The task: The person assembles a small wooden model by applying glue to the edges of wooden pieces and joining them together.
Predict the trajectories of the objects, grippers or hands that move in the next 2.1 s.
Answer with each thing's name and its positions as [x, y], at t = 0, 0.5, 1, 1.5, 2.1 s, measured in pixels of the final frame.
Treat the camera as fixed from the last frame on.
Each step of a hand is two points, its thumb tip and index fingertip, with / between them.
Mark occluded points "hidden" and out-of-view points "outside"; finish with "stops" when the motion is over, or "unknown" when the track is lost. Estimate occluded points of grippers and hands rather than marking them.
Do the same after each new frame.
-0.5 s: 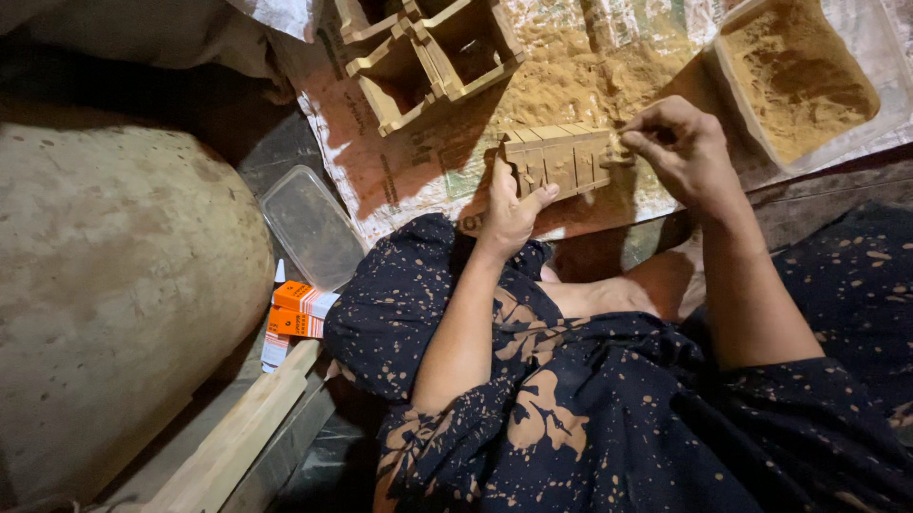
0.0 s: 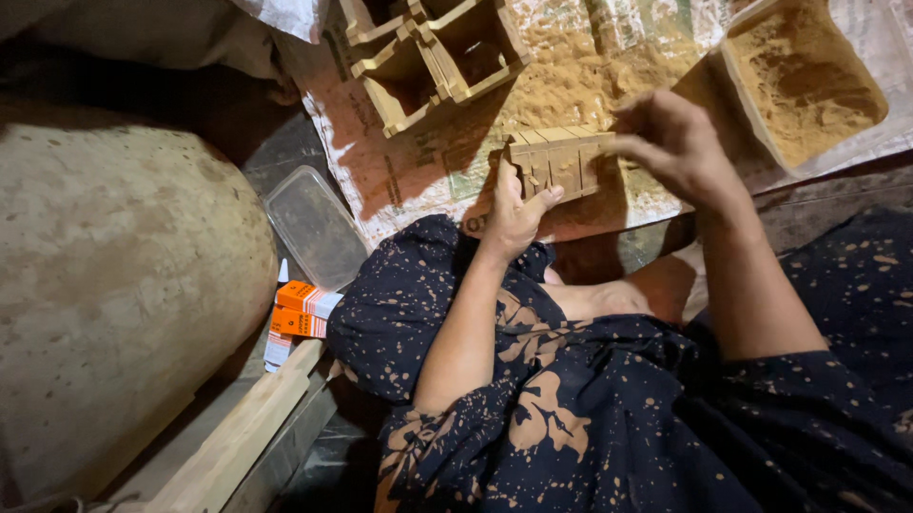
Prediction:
right hand: [613, 142]/[617, 124] [637, 144]/[645, 144] [587, 140]/[587, 143] [609, 151]/[572, 143] [615, 148]/[586, 146]

